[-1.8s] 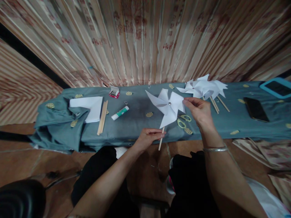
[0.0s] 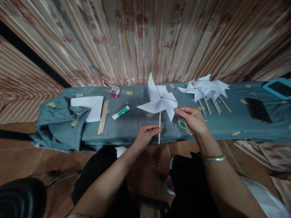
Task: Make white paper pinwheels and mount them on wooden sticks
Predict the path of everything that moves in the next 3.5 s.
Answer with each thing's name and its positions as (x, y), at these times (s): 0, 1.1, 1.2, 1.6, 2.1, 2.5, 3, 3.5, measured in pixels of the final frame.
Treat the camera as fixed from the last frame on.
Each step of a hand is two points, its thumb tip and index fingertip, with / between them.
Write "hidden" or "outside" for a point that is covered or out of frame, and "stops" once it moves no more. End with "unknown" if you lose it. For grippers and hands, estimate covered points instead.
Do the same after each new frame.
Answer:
white paper pinwheel on a wooden stick: (161, 99) (162, 99) (162, 99) (164, 99) (165, 99) (166, 98) (169, 93) (193, 81)
left hand: (164, 129)/(162, 126) (165, 128)/(163, 126) (165, 129)/(163, 127) (166, 129)/(164, 127) (167, 130)/(165, 128) (168, 129)/(165, 126) (171, 126)/(168, 123) (170, 128)/(168, 124)
right hand: (173, 111)/(175, 111) (168, 115)/(170, 118) (167, 116)/(170, 119) (164, 117)/(166, 120) (161, 119)/(163, 122) (159, 120)/(162, 123) (164, 120)/(164, 121) (193, 102)/(195, 103)

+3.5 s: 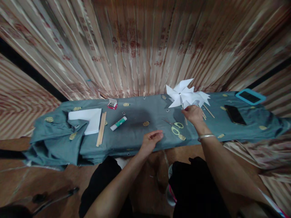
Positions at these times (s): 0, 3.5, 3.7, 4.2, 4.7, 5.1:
white paper pinwheel on a wooden stick: (181, 94) (181, 101) stops
left hand: (165, 135)/(163, 132) (148, 198)/(152, 190) (143, 193)/(148, 186) (145, 187)/(148, 186) (148, 185)/(151, 184) (148, 185)/(151, 185)
right hand: (183, 111)/(185, 112) (85, 160)/(89, 164) (94, 134)/(94, 131) (92, 133)/(95, 134) (92, 139)/(92, 132) (95, 131)/(96, 131)

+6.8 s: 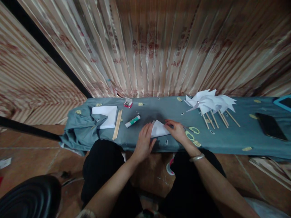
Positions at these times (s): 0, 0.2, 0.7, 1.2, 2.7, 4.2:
left hand: (156, 138)/(154, 125) (162, 148)/(164, 135) (162, 148)/(160, 135) (162, 149)/(160, 135) (139, 153)/(142, 140) (143, 148)/(136, 133)

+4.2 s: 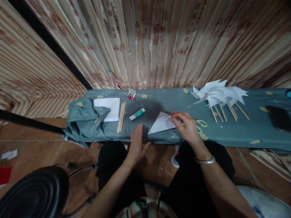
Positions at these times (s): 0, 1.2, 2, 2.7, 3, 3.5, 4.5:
square sheet of white paper: (162, 124) (162, 127) (161, 130) (161, 126) (158, 125) stops
left hand: (148, 141)/(142, 126) (151, 131)/(155, 132) (151, 139)/(156, 136) (156, 134)/(161, 125) (162, 142)/(164, 129) stops
right hand: (172, 119)/(170, 120) (175, 131)/(166, 127) (174, 136)/(170, 135) (171, 127)/(171, 130) stops

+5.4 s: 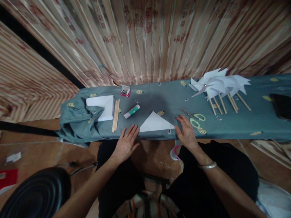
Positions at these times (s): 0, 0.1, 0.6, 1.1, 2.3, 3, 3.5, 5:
square sheet of white paper: (155, 123) (155, 123) (154, 122) (158, 122) (157, 113) (154, 108) stops
scissors with light green handles: (193, 117) (193, 117) (193, 117) (193, 117) (192, 118) (185, 123) (182, 135) (176, 131)
left hand: (137, 142)/(139, 129) (136, 142)/(138, 130) (137, 143)/(138, 130) (135, 142)/(130, 128) (150, 117)/(149, 117) (149, 112)/(147, 112) (149, 113)/(147, 113) (150, 114)/(149, 114)
right hand: (176, 126)/(176, 118) (176, 125)/(175, 119) (164, 123)/(163, 119) (171, 118)/(168, 117) (195, 121)/(194, 115) (186, 126)/(181, 121) (182, 138)/(174, 136) (176, 135)/(170, 134)

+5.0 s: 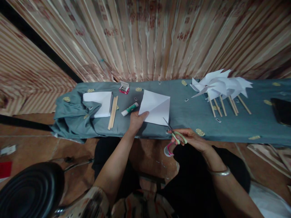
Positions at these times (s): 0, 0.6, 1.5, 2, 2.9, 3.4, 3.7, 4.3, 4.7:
scissors with light green handles: (174, 132) (174, 133) (174, 132) (171, 130) (171, 130) (170, 129) (170, 129) (169, 128) (168, 127)
right hand: (174, 136)/(167, 134) (173, 137)/(167, 134) (173, 136)/(167, 134) (171, 136)/(166, 132) (170, 135)/(165, 132) (168, 135)/(166, 132) (168, 135)/(166, 132) (167, 133)/(167, 130) (165, 133)/(166, 129)

